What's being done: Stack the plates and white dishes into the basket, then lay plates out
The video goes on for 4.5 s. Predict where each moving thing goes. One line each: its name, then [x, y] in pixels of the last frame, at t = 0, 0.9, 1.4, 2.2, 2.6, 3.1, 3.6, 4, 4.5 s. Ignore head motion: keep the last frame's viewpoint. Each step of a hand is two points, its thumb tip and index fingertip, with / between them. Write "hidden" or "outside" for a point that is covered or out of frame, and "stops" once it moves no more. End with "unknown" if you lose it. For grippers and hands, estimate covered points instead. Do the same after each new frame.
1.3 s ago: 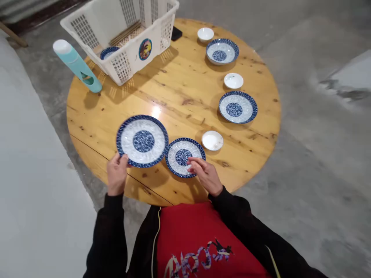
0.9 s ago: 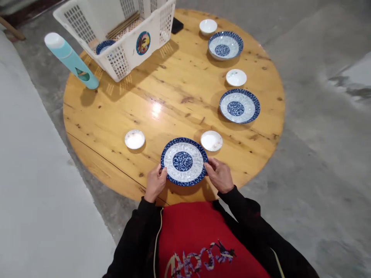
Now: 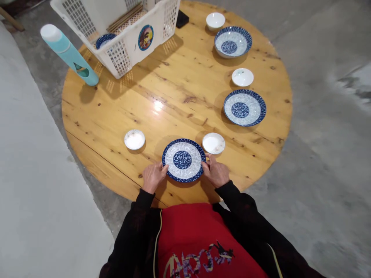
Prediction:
blue and white patterned plate: [183, 160] [176, 179] [196, 190] [235, 209] [280, 193] [333, 174] [298, 120] [262, 102] [248, 104]
left hand: [166, 166]/[162, 174] [163, 180]/[161, 179] [184, 194]/[180, 190] [223, 206]/[216, 200] [269, 188]/[258, 185] [326, 171]/[310, 169] [280, 124]/[279, 132] [249, 107]/[249, 114] [238, 112]/[232, 118]
right hand: [203, 162]/[204, 157] [194, 176]/[191, 171] [215, 185]/[210, 182] [257, 215]/[251, 211] [305, 197]/[290, 188] [356, 172]/[332, 165] [318, 115]/[302, 115] [277, 91]/[272, 97] [260, 93]/[250, 90]

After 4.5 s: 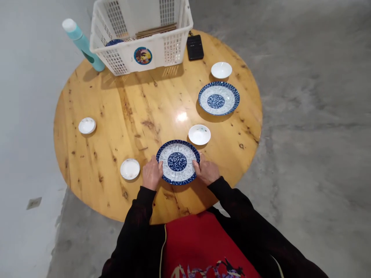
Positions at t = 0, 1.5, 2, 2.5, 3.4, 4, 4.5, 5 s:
blue and white patterned plate: [177, 162] [175, 168] [186, 179] [209, 222] [353, 177] [306, 120] [255, 94] [224, 95]
right hand: [192, 161]/[197, 153] [191, 164]/[191, 160] [199, 188]/[193, 177] [233, 219]/[219, 207] outside/[345, 166] [323, 108]/[301, 116] [270, 78]/[259, 84] [235, 81]/[231, 86]

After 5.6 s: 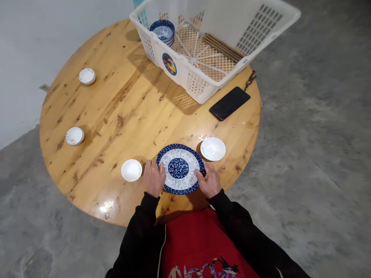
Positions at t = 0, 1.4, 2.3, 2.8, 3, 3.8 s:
blue and white patterned plate: [180, 168] [176, 167] [167, 192] [188, 204] [222, 205] [311, 172]
left hand: [161, 163]/[157, 157] [161, 161]/[158, 155] [155, 192]/[157, 180] unknown
right hand: [196, 169]/[196, 160] [192, 163]/[194, 159] [183, 191]/[178, 182] [215, 209]/[203, 194] [259, 211]/[239, 197] [355, 164]/[323, 162]

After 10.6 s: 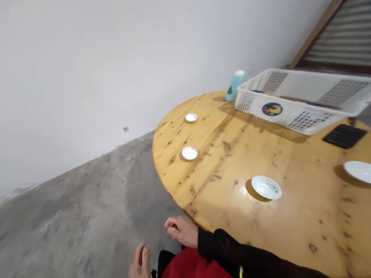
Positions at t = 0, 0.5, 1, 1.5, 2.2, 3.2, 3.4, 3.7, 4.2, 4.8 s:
small white dish: [191, 117] [191, 117] [191, 117] [191, 128] [191, 149] [198, 178] [219, 215] outside [317, 267] [273, 181]
right hand: [170, 230]/[164, 231] [194, 186]/[192, 190] unknown

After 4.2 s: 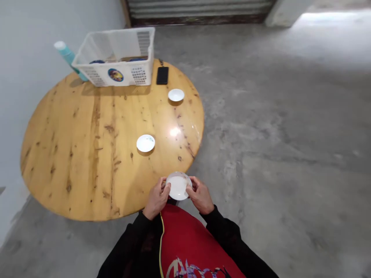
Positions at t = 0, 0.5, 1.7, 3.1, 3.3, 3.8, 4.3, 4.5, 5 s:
small white dish: [179, 186] [147, 149] [144, 147] [221, 108] [209, 100] [179, 94] [177, 99] stops
left hand: [170, 185]/[172, 183] [138, 151]/[139, 150] [138, 149]/[139, 149] [218, 106]/[214, 109] [205, 98]/[201, 101] [176, 94]/[172, 96] [174, 101]/[169, 102] [173, 101]/[168, 102] [174, 97]/[167, 101]
right hand: [186, 188]/[183, 182] [154, 146]/[152, 145] [150, 143]/[149, 144] [228, 103]/[221, 106] [214, 95]/[209, 99] [182, 87]/[177, 89] [178, 93]/[173, 95] [177, 93]/[172, 95] [177, 90]/[175, 93]

